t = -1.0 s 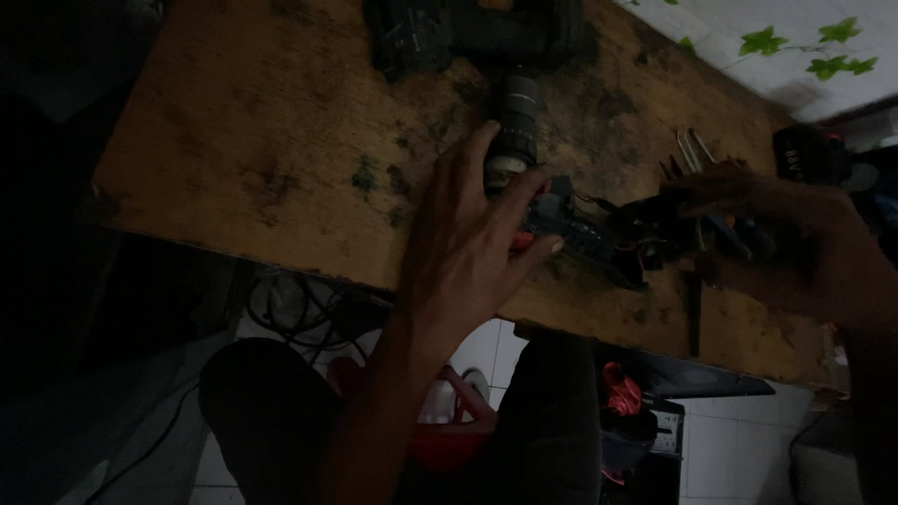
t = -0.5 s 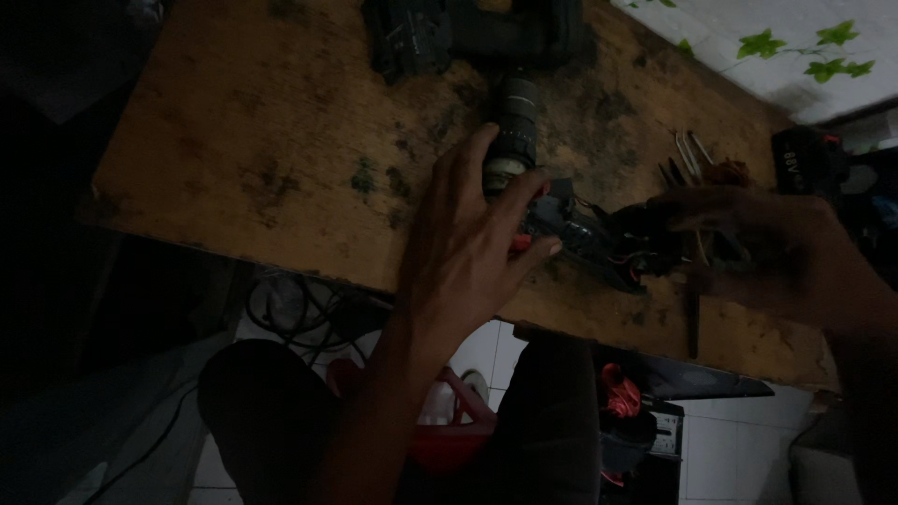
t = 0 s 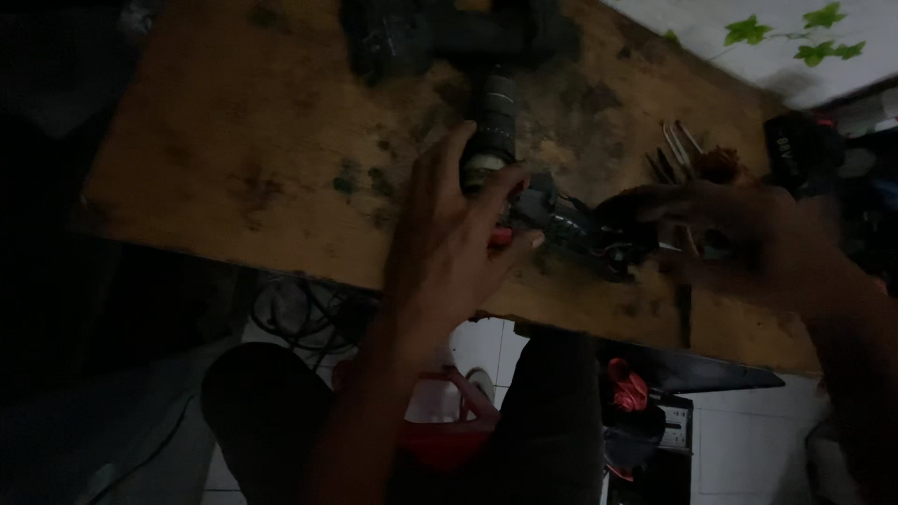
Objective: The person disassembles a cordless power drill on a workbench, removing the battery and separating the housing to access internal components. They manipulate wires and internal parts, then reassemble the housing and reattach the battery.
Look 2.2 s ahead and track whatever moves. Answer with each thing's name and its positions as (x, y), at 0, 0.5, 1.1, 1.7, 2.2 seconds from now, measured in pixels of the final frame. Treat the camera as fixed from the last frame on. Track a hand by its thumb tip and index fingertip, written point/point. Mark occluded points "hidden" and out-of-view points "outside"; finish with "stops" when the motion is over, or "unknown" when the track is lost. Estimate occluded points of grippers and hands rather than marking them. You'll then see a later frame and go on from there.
black battery connector block with wires: (626, 215) (626, 226) (667, 223) (679, 227) (652, 222)
left hand: (537, 232)/(524, 174) (539, 238)/(529, 177) (550, 230)/(538, 162) (620, 273)/(660, 206) (624, 278)/(662, 215)
right hand: (660, 263)/(637, 210) (654, 270)/(628, 213) (693, 270)/(687, 239) (676, 285)/(703, 222) (649, 285)/(663, 229)

